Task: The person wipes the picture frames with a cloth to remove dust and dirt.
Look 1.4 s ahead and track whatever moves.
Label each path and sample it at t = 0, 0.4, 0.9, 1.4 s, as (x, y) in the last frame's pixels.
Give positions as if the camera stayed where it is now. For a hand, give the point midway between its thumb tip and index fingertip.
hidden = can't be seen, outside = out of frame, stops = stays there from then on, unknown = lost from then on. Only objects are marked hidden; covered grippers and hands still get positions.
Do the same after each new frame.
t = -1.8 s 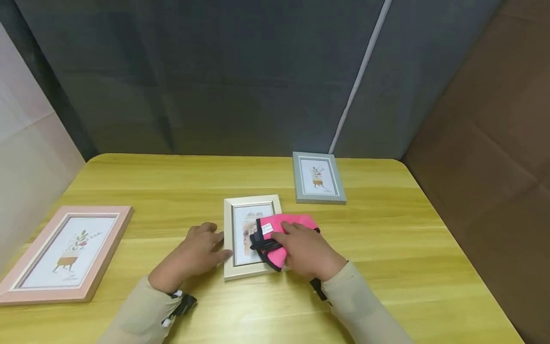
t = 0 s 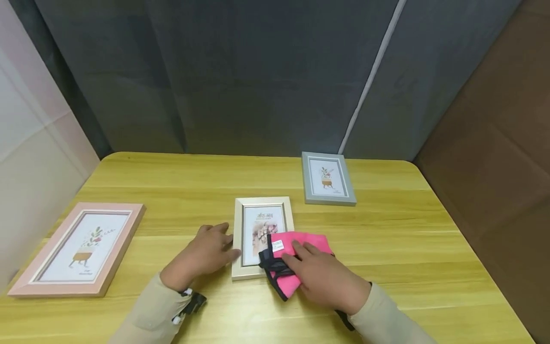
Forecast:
pink cloth with black trim: (296, 262) (287, 217) (293, 258) hidden
right hand: (279, 261) (270, 221) (278, 257) unknown

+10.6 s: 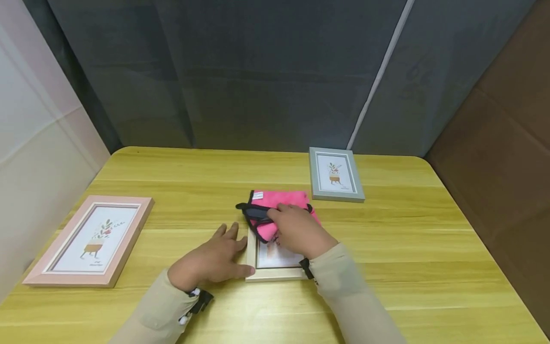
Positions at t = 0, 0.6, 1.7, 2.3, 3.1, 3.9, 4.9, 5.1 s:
pink cloth with black trim: (280, 215) (280, 210) (272, 232) (269, 246) (266, 233) (270, 214) stops
right hand: (263, 222) (258, 221) (252, 241) (257, 256) (256, 245) (252, 222) stops

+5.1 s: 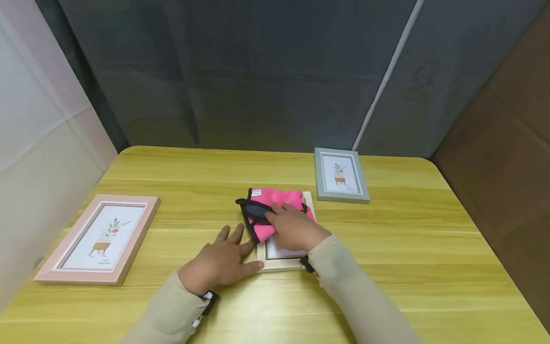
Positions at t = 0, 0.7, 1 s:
pink cloth with black trim: (277, 213) (278, 234) hidden
right hand: (258, 225) (263, 242) unknown

